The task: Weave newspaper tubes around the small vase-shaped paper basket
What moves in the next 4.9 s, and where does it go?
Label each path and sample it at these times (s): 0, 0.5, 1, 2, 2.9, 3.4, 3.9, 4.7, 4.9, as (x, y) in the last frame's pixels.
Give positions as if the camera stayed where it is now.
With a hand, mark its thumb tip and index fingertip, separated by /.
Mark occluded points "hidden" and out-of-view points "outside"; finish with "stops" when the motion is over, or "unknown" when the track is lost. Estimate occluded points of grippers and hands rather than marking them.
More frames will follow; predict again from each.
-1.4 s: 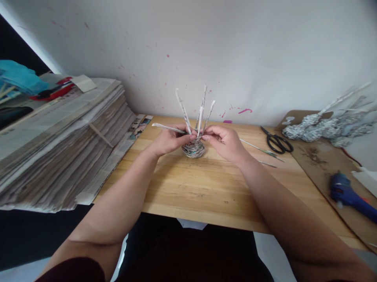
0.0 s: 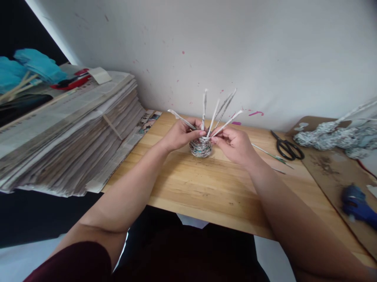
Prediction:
left hand: (209, 136)/(202, 133) (209, 134)/(203, 132) (212, 135)/(206, 135) (211, 130)/(204, 132) (210, 124)/(205, 129) (199, 128)/(195, 121) (208, 138)/(210, 123) (206, 132)/(203, 135) (209, 134)/(203, 136)
right hand: (211, 138)/(210, 139) (216, 132)/(222, 124) (208, 133)/(210, 128) (216, 133)/(209, 127) (208, 140)/(205, 137) (209, 137)/(207, 138) (210, 136)/(208, 135) (215, 134)/(212, 132) (214, 134)/(213, 134)

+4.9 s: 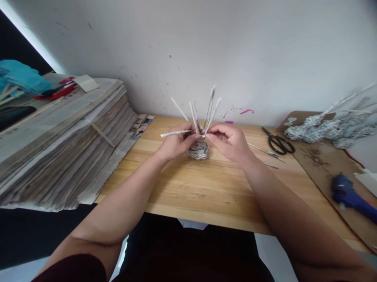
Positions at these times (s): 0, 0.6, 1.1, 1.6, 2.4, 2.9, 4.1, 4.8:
blue hot glue gun: (350, 196) (350, 196) (350, 196) (350, 196) (357, 203) (343, 182) (232, 157) (233, 157)
left hand: (201, 135)/(195, 138) (208, 141)/(199, 139) (206, 142)/(198, 141) (206, 139)/(200, 138) (200, 137)/(195, 137) (202, 137)/(198, 137) (206, 140)/(201, 139) (206, 140)/(201, 139)
right hand: (206, 135)/(205, 135) (205, 136)/(206, 140) (207, 139)/(205, 143) (211, 134)/(207, 134) (361, 212)/(353, 195) (317, 189)/(314, 187) (226, 167)/(227, 174) (227, 168)/(232, 180)

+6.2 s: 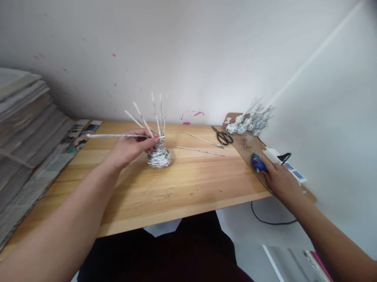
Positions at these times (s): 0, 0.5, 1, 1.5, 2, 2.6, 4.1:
rolled newspaper tube with green band: (207, 141) (207, 141) (211, 144) (199, 135) (199, 137) (201, 137) (198, 144)
left hand: (163, 140)/(159, 140) (163, 139)/(159, 140) (162, 139)/(159, 140) (163, 140)/(161, 140) (166, 143)/(163, 143) (166, 145)/(164, 144) (167, 148)/(165, 147)
right hand: (266, 169)/(262, 156) (228, 159)/(223, 158) (191, 134)/(191, 135) (173, 136)/(172, 138) (172, 139)/(166, 138) (173, 140)/(169, 143) (171, 148)/(172, 148)

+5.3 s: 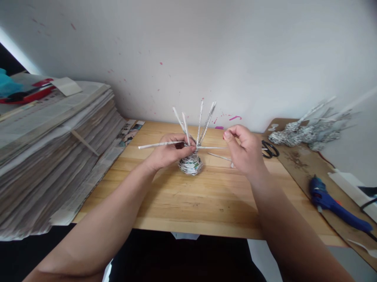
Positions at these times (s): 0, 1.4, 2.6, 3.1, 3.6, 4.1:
left hand: (198, 150)/(194, 149) (200, 155)/(197, 154) (199, 155)/(196, 151) (194, 153)/(193, 148) (192, 155)/(193, 150) (183, 127)/(177, 145)
right hand: (225, 133)/(225, 140) (202, 152)/(203, 148) (202, 154)/(201, 148) (198, 152)/(199, 153) (201, 151)/(201, 154) (202, 151)/(202, 155)

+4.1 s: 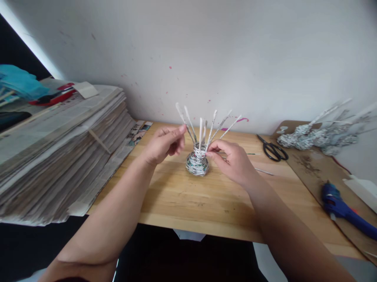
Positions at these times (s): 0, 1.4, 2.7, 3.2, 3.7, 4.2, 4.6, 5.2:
rolled newspaper tube with green band: (233, 153) (236, 158) (241, 161) (243, 143) (251, 149) (248, 145) (250, 147) (251, 147)
left hand: (191, 128)/(184, 145) (205, 155)/(201, 151) (202, 155)/(195, 145) (203, 156)/(196, 147) (204, 155)/(194, 147) (204, 154)/(193, 145) (204, 155)/(194, 145) (205, 156)/(196, 147)
right hand: (208, 151)/(208, 156) (207, 155)/(200, 154) (193, 171)/(203, 178) (208, 152)/(203, 152) (199, 161)/(199, 162) (198, 161)/(196, 164) (178, 215)/(184, 213) (209, 158)/(204, 157)

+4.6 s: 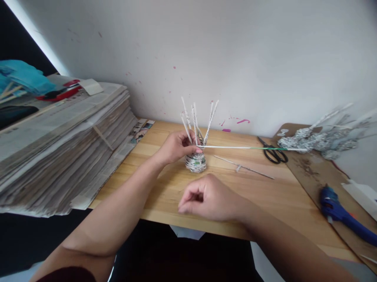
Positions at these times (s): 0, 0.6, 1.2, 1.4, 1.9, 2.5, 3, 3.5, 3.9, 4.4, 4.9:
small woven newspaper vase basket: (196, 160) (197, 160) (201, 164) (202, 164) (203, 163) (204, 163) (204, 162) (206, 165) stops
rolled newspaper tube with green band: (250, 148) (251, 148) (268, 176) (269, 182) (250, 140) (234, 135) (247, 145) (250, 150) hidden hidden hidden
left hand: (205, 154)/(195, 145) (206, 155)/(197, 147) (212, 164)/(202, 154) (212, 163)/(203, 154) (210, 154)/(200, 151) (211, 153)/(204, 150) (209, 152)/(206, 152) (213, 155)/(207, 154) (216, 155)/(206, 151) (217, 152)/(203, 152) (206, 140)/(192, 125)
right hand: (178, 212)/(184, 210) (210, 158)/(204, 157) (206, 151)/(208, 149) (207, 152)/(211, 153) (210, 145)/(214, 152) (213, 149)/(207, 147) (212, 149)/(206, 148) (213, 147)/(206, 149) stops

